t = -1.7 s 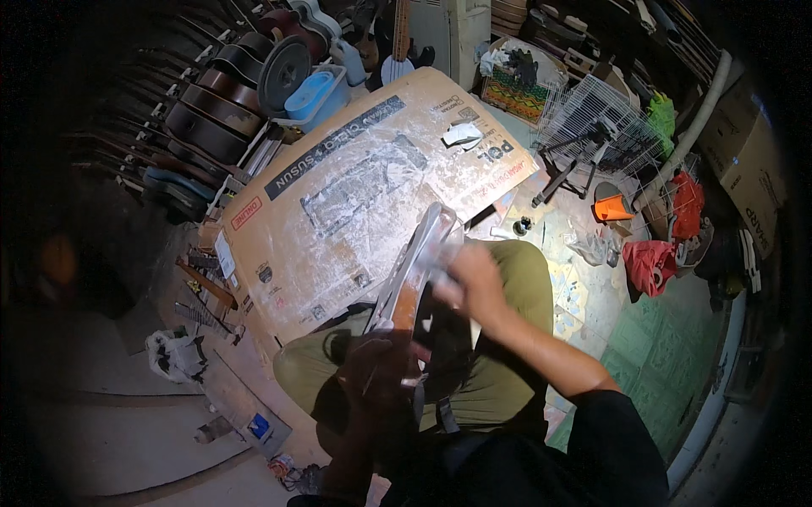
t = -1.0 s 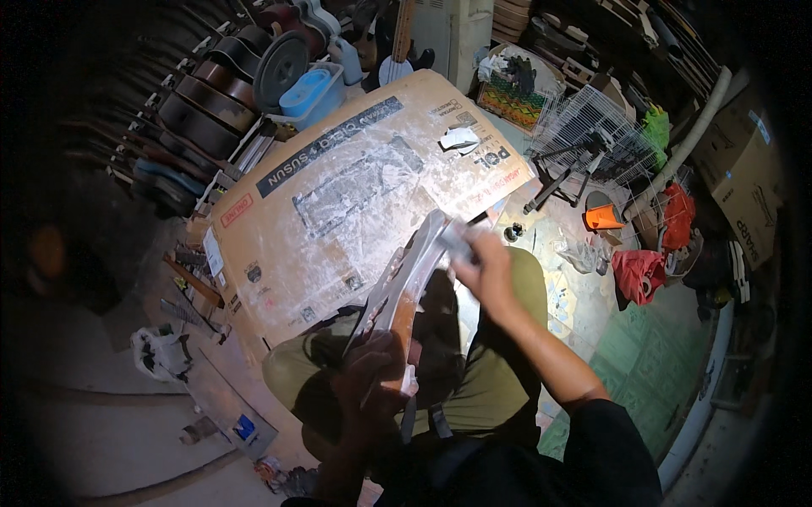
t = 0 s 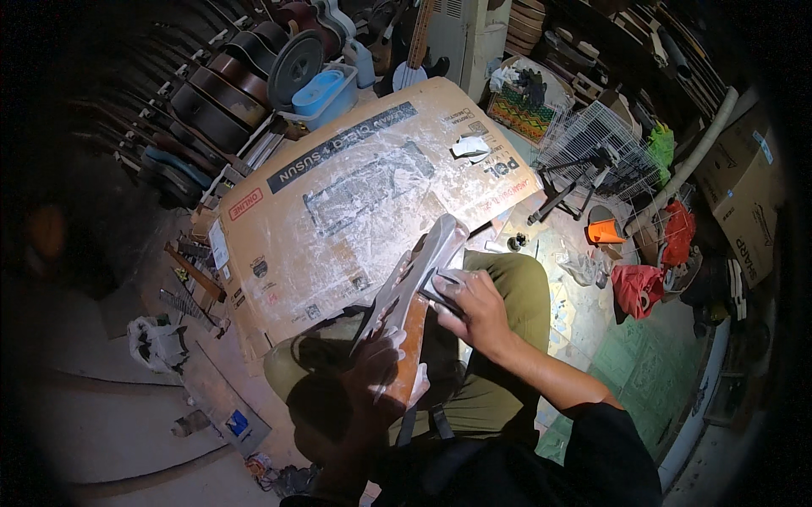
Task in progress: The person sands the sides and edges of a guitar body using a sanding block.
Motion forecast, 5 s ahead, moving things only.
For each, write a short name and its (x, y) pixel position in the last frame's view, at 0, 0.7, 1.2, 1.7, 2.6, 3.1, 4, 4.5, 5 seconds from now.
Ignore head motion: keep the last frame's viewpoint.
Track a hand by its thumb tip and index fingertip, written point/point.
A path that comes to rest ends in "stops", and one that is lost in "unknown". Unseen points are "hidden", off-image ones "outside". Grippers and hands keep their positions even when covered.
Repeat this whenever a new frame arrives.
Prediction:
wooden guitar body: (410, 302) (421, 294) (402, 290) (401, 288) (372, 266) (404, 249) (402, 255) (408, 254) (403, 268)
dark rectangular sanding block: (441, 293) (476, 223) (436, 283) (440, 266) (428, 250) (429, 249) (427, 248) (440, 267) (438, 295)
dusty gray sandpaper piece: (444, 285) (478, 219) (436, 286) (439, 268) (431, 252) (434, 254) (433, 245) (446, 264) (444, 294)
left hand: (420, 370)/(393, 343) (418, 348)/(398, 338) (384, 335)/(359, 313) (376, 335)/(351, 314) (334, 284)/(308, 270) (406, 264)/(387, 245) (415, 272)/(395, 256) (418, 293)/(394, 265) (409, 310)/(386, 281)
right hand: (448, 297)/(445, 267) (477, 240)/(480, 214) (442, 301)/(421, 246) (447, 280)/(433, 233) (445, 235)/(415, 231) (453, 245)/(412, 245) (438, 268)/(432, 230) (457, 281)/(439, 258) (452, 304)/(429, 273)

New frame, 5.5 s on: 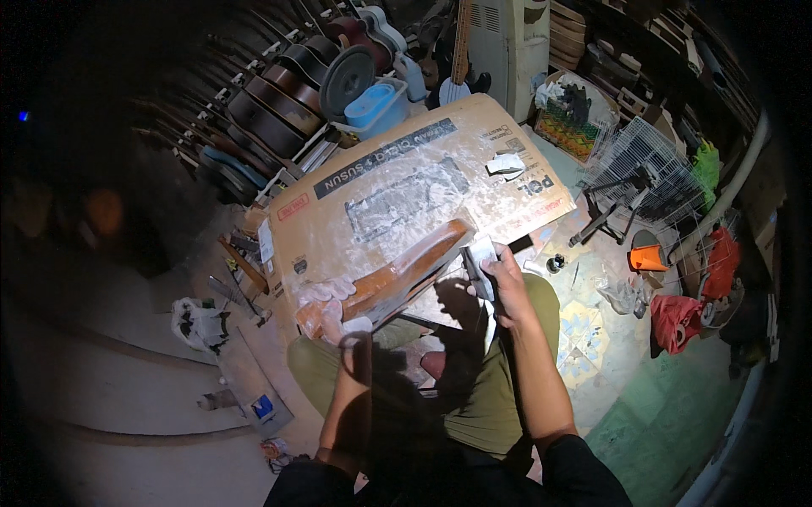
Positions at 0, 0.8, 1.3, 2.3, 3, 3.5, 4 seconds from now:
wooden guitar body: (393, 276) (334, 282) (326, 250) (340, 260) (328, 260) (330, 264) (337, 268)
dark rectangular sanding block: (478, 270) (432, 293) (434, 294) (433, 272) (371, 277) (380, 284) (388, 295)
dusty gray sandpaper piece: (483, 261) hidden hidden (432, 268) (370, 274) (379, 280) (387, 291)
left hand: (370, 345)/(368, 338) (290, 330)/(283, 325) (258, 302)/(269, 300) (292, 328)/(283, 318) (292, 317)/(283, 307) (312, 336)/(300, 322) (331, 353)/(316, 336)
right hand: (481, 262)/(480, 247) (433, 296)/(438, 272) (433, 303)/(438, 281) (429, 283)/(437, 259) (366, 298)/(372, 264) (373, 303)/(380, 276) (379, 305)/(385, 275)

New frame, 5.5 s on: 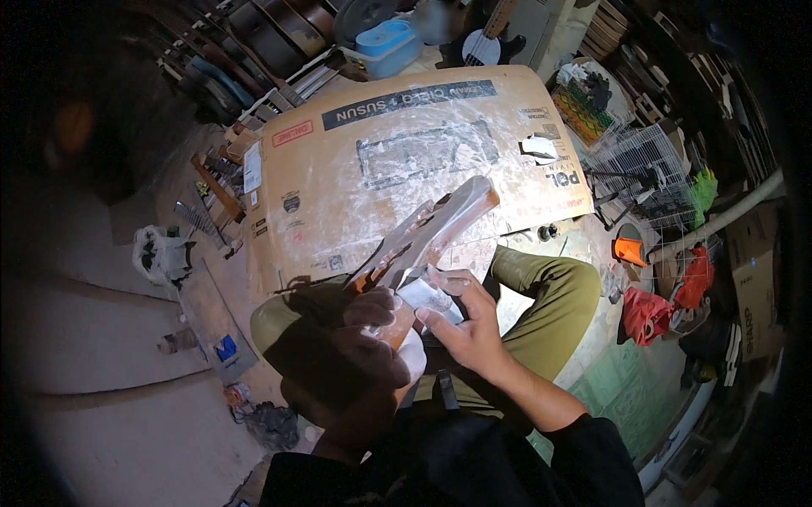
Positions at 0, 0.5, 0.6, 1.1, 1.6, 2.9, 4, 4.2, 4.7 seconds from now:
wooden guitar body: (414, 251) (419, 245) (422, 241) (422, 239) (408, 240) (405, 245) (435, 233) (435, 231) (414, 233)
dark rectangular sanding block: (429, 303) (442, 265) (450, 234) (449, 241) (445, 259) (453, 228) (452, 227) (487, 198) (456, 192)
dusty gray sandpaper piece: (430, 299) (446, 260) (454, 230) (453, 237) (451, 254) (456, 224) (455, 224) (491, 193) (461, 188)
left hand: (390, 341)/(373, 331) (385, 326)/(369, 318) (381, 326)/(364, 317) (387, 312)/(372, 311) (379, 326)/(367, 323) (380, 329)/(372, 322) (359, 322)/(363, 316) (351, 314)/(355, 309) (330, 298)/(336, 292)
right hand: (429, 299)/(435, 267) (441, 279)/(442, 248) (449, 251)/(453, 222) (443, 256)/(446, 225) (442, 272)/(445, 243) (447, 254)/(452, 225) (448, 247)/(449, 224) (473, 213)/(482, 197) (443, 208)/(453, 192)

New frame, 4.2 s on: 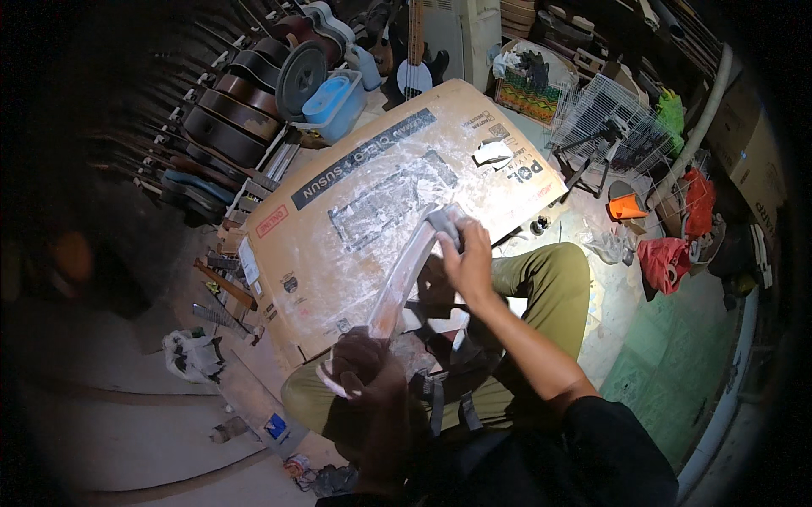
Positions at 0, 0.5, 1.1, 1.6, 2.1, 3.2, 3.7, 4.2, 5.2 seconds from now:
wooden guitar body: (398, 281) (384, 287) (381, 286) (380, 289) (402, 276) (391, 288) (374, 290) (376, 284) (352, 260)
dark rectangular sanding block: (445, 228) (423, 232) (423, 232) (418, 238) (409, 277) (402, 280) (430, 273) (419, 280) (471, 292)
dusty gray sandpaper piece: (448, 222) (418, 230) (422, 224) (415, 235) (412, 273) (409, 269) (428, 268) (411, 278) (463, 284)
left hand: (345, 374)/(352, 367) (327, 365)/(334, 358) (327, 364)/(335, 358) (317, 360)/(327, 354) (340, 397)/(353, 360) (336, 373)/(343, 360) (298, 353)/(306, 341) (296, 345)/(302, 339) (288, 263)/(296, 270)
right hand: (438, 247)/(440, 230) (409, 254)/(411, 236) (412, 246)/(419, 230) (409, 260)/(407, 242) (416, 289)/(408, 267) (412, 290)/(405, 268) (438, 280)/(421, 227) (420, 293)/(395, 242) (467, 292)/(467, 276)

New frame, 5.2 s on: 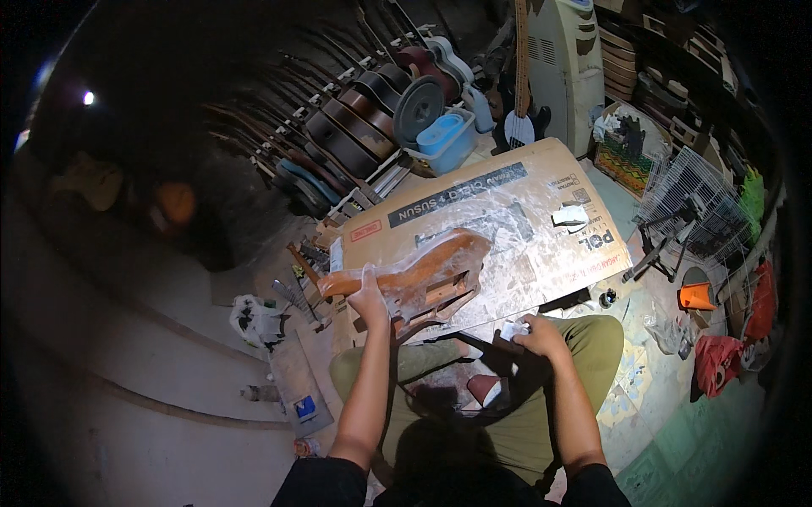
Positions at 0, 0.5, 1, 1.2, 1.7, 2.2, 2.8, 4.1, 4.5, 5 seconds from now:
wooden guitar body: (421, 279) (423, 278) (424, 285) (423, 292) (427, 309) (405, 319) (404, 318) (408, 317) stops
dark rectangular sanding block: (511, 335) (512, 311) (512, 298) stops
dusty gray sandpaper piece: (514, 331) (515, 300) (521, 280) (525, 273) (516, 324) (455, 327) (464, 327) (464, 333) (454, 338) (467, 322)
left hand: (368, 265)/(373, 273) (361, 259)/(366, 265) (315, 283)/(319, 280) (326, 290)/(326, 290) (374, 341)/(374, 339) (385, 365)/(395, 357) (393, 375)/(399, 368) (400, 379)/(401, 369) stops
right hand: (515, 339)/(520, 325) (511, 303)/(522, 301) (519, 287)/(522, 287) (524, 279)/(522, 282) (504, 340)/(509, 318) (454, 338)/(453, 324) (463, 347)/(454, 325) (467, 353)/(455, 332) (460, 357)/(444, 338) (472, 345)/(457, 324)

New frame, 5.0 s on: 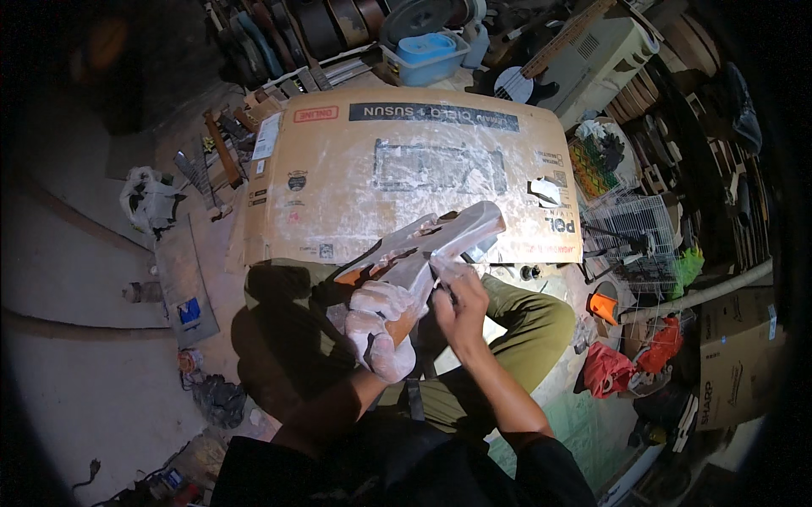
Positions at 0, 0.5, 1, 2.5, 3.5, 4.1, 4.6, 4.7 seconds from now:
wooden guitar body: (414, 255) (408, 255) (412, 256) (425, 256) (431, 257) (432, 253) stops
dusty gray sandpaper piece: (445, 269) (443, 267) (436, 292) (426, 303) (438, 281) (435, 279) (430, 278) (415, 301)
left hand: (390, 339)/(381, 324) (386, 340)/(380, 318) (388, 345)/(382, 327) (370, 338)/(372, 315) (372, 334)/(370, 319) (367, 318)/(363, 311) (361, 317)/(359, 310) (360, 317)/(357, 309)
right hand: (443, 296)/(434, 268) (442, 289)/(435, 261) (435, 312)/(425, 287) (420, 317)/(416, 292) (431, 295)/(431, 272) (426, 300)/(425, 275) (423, 295)/(428, 274) (413, 312)/(416, 288)

